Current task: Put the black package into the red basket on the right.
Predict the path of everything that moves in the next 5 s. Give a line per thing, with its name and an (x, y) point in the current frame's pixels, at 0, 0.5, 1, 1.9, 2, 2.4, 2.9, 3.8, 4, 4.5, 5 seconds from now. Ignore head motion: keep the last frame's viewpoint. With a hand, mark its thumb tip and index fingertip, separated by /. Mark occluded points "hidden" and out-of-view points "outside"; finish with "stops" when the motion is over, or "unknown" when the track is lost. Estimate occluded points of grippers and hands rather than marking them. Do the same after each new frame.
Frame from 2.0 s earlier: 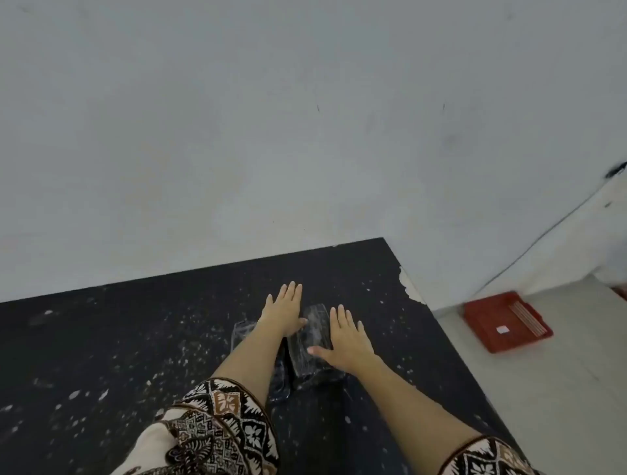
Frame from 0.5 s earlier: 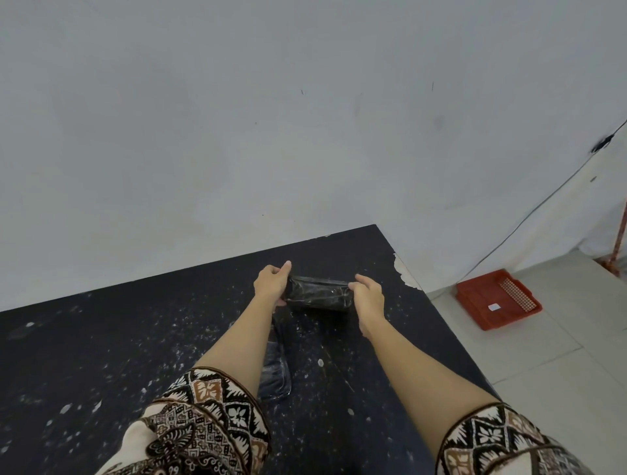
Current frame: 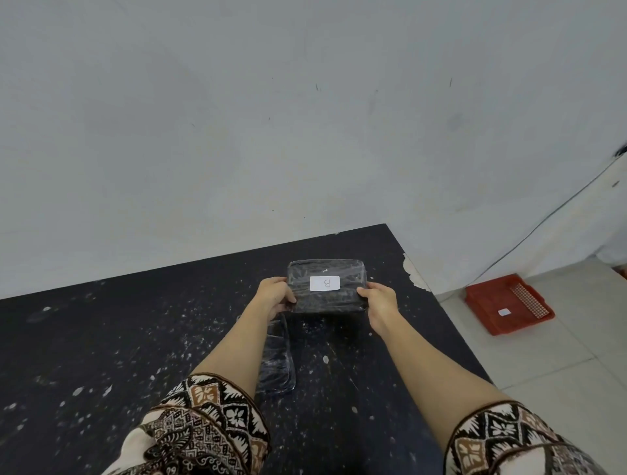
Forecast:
black wrapped package labeled B: (326, 286) (327, 295) (324, 331) (331, 294) (343, 295) (459, 301) (598, 290) outside outside (572, 263) (514, 292)
left hand: (292, 303)/(290, 283) (299, 291)/(299, 277) (323, 293)/(333, 284) (304, 296)/(302, 297) (314, 294)/(313, 296) (414, 292)/(413, 296) (536, 282)/(532, 287) (595, 232)/(598, 232) (593, 235)/(596, 236) (534, 271)/(535, 271) (488, 295)/(486, 298)
right hand: (357, 293)/(357, 286) (356, 315)/(357, 298) (335, 287)/(334, 279) (364, 292)/(361, 281) (375, 296)/(372, 285) (476, 305)/(467, 293) (603, 296)/(591, 287) outside outside (567, 266)/(559, 262) (511, 291)/(506, 288)

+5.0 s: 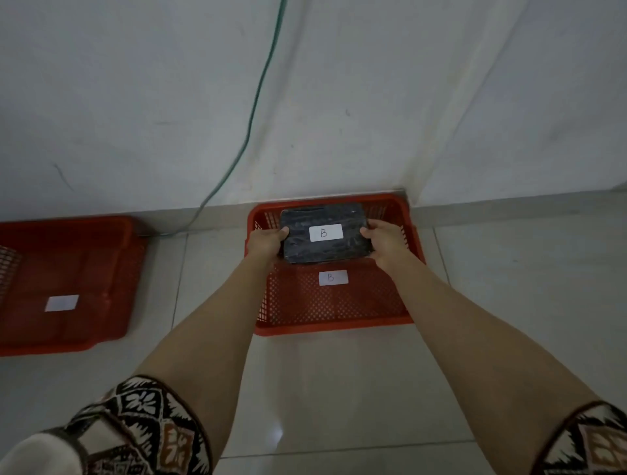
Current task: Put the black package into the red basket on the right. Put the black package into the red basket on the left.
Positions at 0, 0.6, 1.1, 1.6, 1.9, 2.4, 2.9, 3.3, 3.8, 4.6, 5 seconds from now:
left hand: (290, 232)/(289, 238) (293, 232)/(290, 236) (288, 201)/(271, 177) unknown
right hand: (359, 231)/(356, 223) (362, 233)/(359, 227) (356, 200)/(378, 170) unknown

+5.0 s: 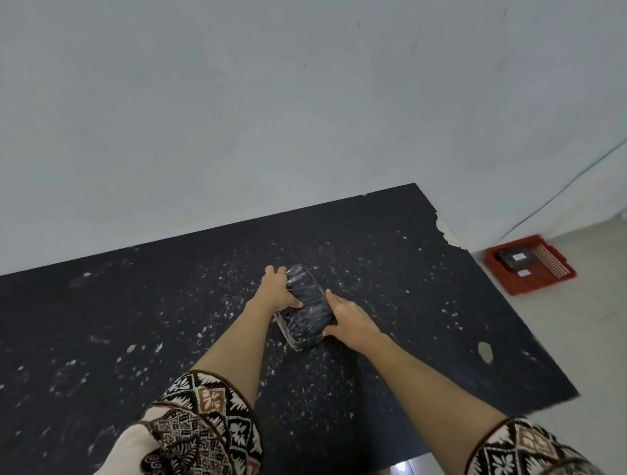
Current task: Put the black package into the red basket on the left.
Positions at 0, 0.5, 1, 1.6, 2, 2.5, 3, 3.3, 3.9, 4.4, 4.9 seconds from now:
black wrapped package labeled A: (304, 308) (308, 282) (317, 276) (317, 271) (320, 262) (414, 252) (555, 249) (559, 233) (537, 205) (484, 229) (431, 276)
left hand: (302, 304)/(283, 270) (283, 260)/(272, 279) (283, 272)/(278, 278) (281, 294)/(281, 274) (288, 278)/(280, 260) (376, 263)/(366, 252) (511, 259)/(496, 249) (519, 241)/(511, 234) (510, 217)/(496, 212) (466, 239)/(454, 237) (416, 282)/(410, 280)
right hand: (323, 329)/(329, 285) (347, 278)/(345, 278) (349, 255)/(353, 257) (357, 271)/(353, 254) (357, 269)/(360, 249) (452, 269)/(452, 250) (601, 265)/(591, 245) (601, 247)/(590, 230) (568, 210)/(556, 199) (509, 227)/(500, 220) (448, 276)/(443, 269)

